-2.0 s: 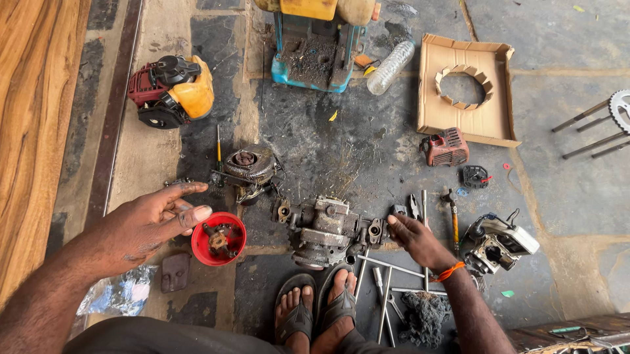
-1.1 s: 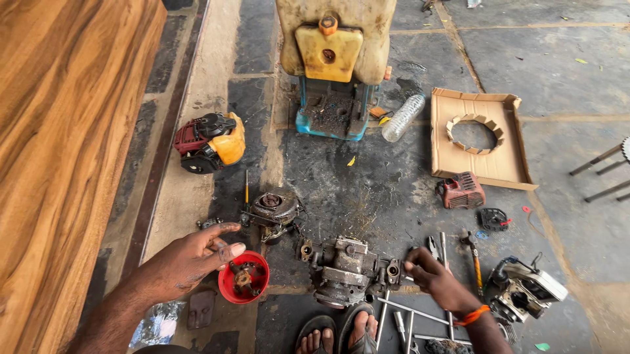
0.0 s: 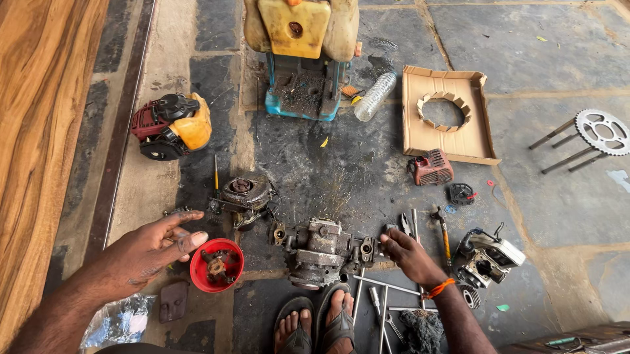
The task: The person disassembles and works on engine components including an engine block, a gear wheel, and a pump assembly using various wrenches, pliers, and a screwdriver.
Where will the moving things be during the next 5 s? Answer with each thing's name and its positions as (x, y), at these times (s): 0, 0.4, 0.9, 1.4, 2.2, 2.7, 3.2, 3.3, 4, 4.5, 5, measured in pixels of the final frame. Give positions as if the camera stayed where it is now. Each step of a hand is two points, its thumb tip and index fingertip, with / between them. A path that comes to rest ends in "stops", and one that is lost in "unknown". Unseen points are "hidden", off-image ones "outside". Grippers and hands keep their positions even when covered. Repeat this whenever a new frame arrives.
grey metal pump assembly with gear: (320, 253) (320, 253) (320, 253) (320, 253) (320, 253) (320, 253) (320, 253) (320, 253) (319, 237) (334, 240) (342, 242)
left hand: (202, 231)/(194, 220) (202, 232)/(196, 221) (205, 232)/(196, 220) (193, 237)/(186, 224) (196, 233)/(187, 220) (194, 236)/(182, 222) (291, 233)/(276, 193) (315, 224)/(297, 185) (303, 203)/(268, 213) (308, 226)/(268, 212) (367, 248)/(347, 190)
right hand: (384, 237)/(378, 244) (388, 241)/(385, 233) (385, 243)/(388, 241) (395, 238)/(397, 252) (417, 244)/(421, 259) (458, 249)/(456, 263) (438, 276)/(438, 267) (446, 273)/(445, 265) (387, 295)/(395, 292) (370, 301)/(386, 294) (377, 302)/(395, 299)

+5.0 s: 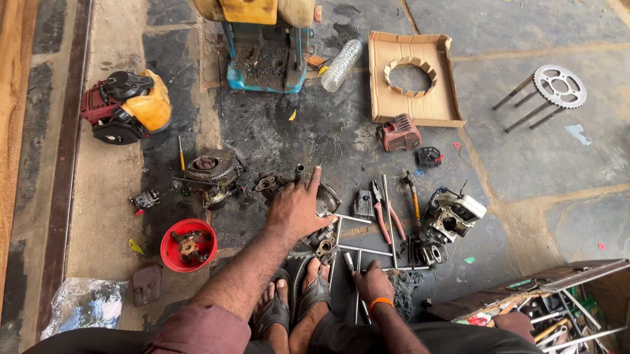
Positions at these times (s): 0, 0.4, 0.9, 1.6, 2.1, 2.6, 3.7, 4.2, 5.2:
grey metal pump assembly with gear: (311, 214) (297, 219) (293, 216) (292, 213) stops
long T-handle socket wrench: (357, 285) (377, 271) (396, 267) (425, 234) (406, 241) (409, 241) (413, 245) (411, 238) (415, 229)
left hand: (336, 220)/(314, 164) (326, 212)/(280, 177) (324, 200)/(273, 176) (325, 200)/(275, 176) (324, 200)/(277, 175) stops
right hand: (355, 272)/(372, 268) (371, 253)/(377, 253) (424, 213)/(407, 226) (515, 216)/(508, 229) (474, 227)/(473, 234) (480, 234)/(479, 241) (474, 235)/(472, 228) (491, 246)/(487, 232) (465, 228)/(466, 216)

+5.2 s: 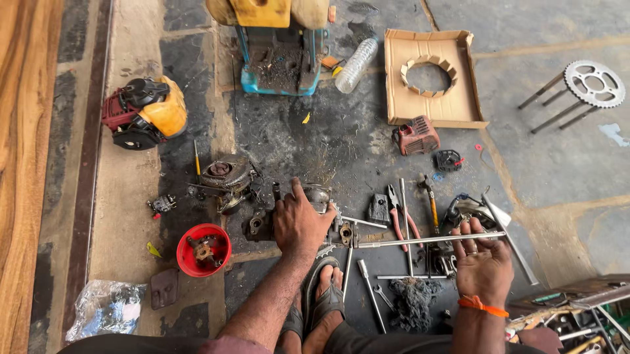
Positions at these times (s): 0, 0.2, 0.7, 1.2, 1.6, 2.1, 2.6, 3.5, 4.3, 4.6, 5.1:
long T-handle socket wrench: (433, 239) (434, 246) (429, 233) (427, 233) (429, 236) (432, 232) (433, 231) (440, 232) (431, 224) (435, 232) (440, 242)
right hand: (488, 239)/(490, 226) (508, 236)/(505, 238) (503, 227)/(500, 234) (492, 227)/(495, 233) (495, 218)/(488, 207) (486, 222)/(474, 209) (483, 220)/(471, 211) (490, 230)/(510, 219) (498, 232)/(492, 222) (484, 230)/(479, 223) (505, 222)/(493, 214)

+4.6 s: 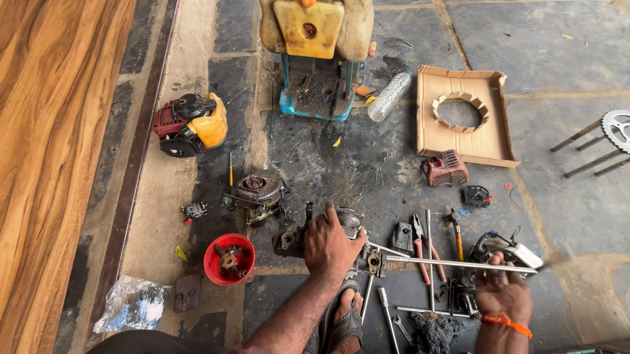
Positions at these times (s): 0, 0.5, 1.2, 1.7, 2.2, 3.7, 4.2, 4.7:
long T-handle socket wrench: (461, 264) (468, 274) (459, 270) (456, 276) (462, 273) (471, 278) (472, 296) (494, 302)
right hand: (514, 267)/(508, 259) (537, 260)/(525, 251) (505, 267)/(498, 267) (502, 274)/(487, 267) (573, 304)/(497, 267) (562, 297)/(511, 270) (546, 281)/(489, 260) (628, 306)/(572, 304)

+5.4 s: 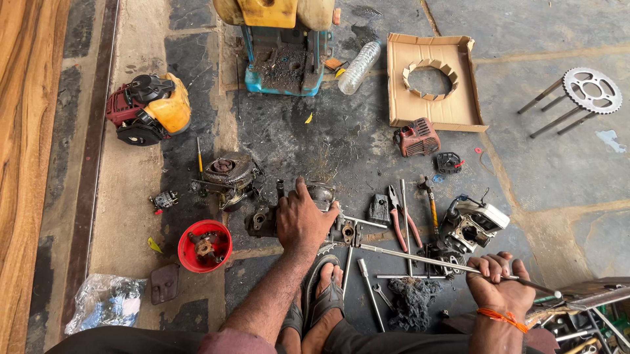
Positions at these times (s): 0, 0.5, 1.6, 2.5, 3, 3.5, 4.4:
long T-handle socket wrench: (438, 263) (437, 257) (440, 246) (442, 249) (432, 280) (369, 295) (360, 296)
right hand: (519, 260)/(514, 259) (508, 246)/(493, 231) (524, 249)/(498, 234) (536, 261)/(496, 243) (478, 248)/(447, 250) (379, 263)/(377, 272) (362, 242)/(366, 255)

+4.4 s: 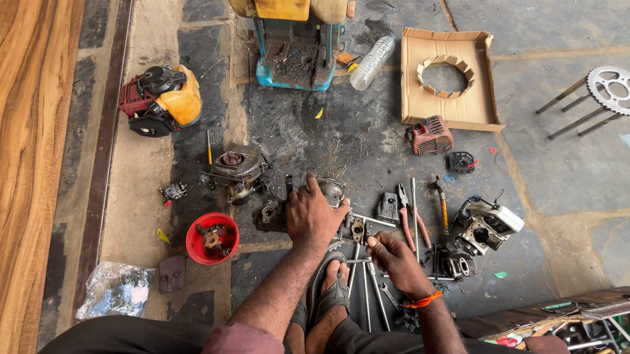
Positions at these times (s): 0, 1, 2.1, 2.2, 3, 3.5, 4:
long steel bolt: (362, 243) (363, 243) (366, 247) (363, 244) (374, 246) (405, 235) hidden
left hand: (347, 202)/(306, 175) (346, 203)/(305, 175) (345, 204)/(304, 176) (345, 203)/(305, 175) (344, 205)/(304, 178) (347, 204)/(305, 177) (374, 244)/(331, 182)
right hand: (369, 240)/(372, 253) (371, 241)/(369, 253) (372, 253)/(372, 247) (370, 242)/(369, 253) (385, 249)/(383, 245) (423, 239)/(415, 237) (373, 225)/(375, 237)

